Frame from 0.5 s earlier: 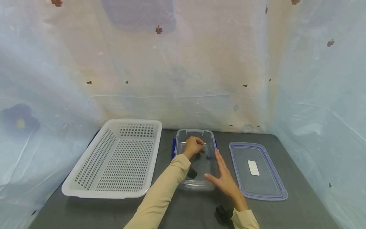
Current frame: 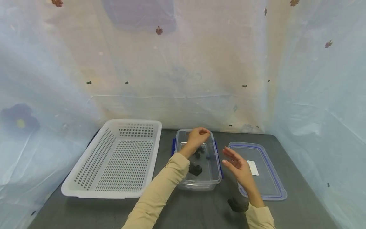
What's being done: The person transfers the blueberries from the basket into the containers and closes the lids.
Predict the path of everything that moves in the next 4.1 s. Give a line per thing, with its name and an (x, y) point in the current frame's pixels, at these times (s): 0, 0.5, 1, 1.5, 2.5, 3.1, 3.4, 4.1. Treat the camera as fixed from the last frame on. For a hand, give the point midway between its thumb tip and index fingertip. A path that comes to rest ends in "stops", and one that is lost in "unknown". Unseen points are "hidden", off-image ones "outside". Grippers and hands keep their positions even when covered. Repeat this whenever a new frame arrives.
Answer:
clear plastic lid with blue rim: (257, 170) (257, 170) (257, 170) (257, 171) (260, 172) (261, 161) (255, 155) (232, 145)
left hand: (208, 134) (233, 136) (241, 156) (238, 166) (239, 169) (238, 157) (229, 149) (206, 139)
right hand: (223, 155) (260, 147) (273, 158) (277, 172) (277, 177) (279, 166) (275, 158) (252, 147)

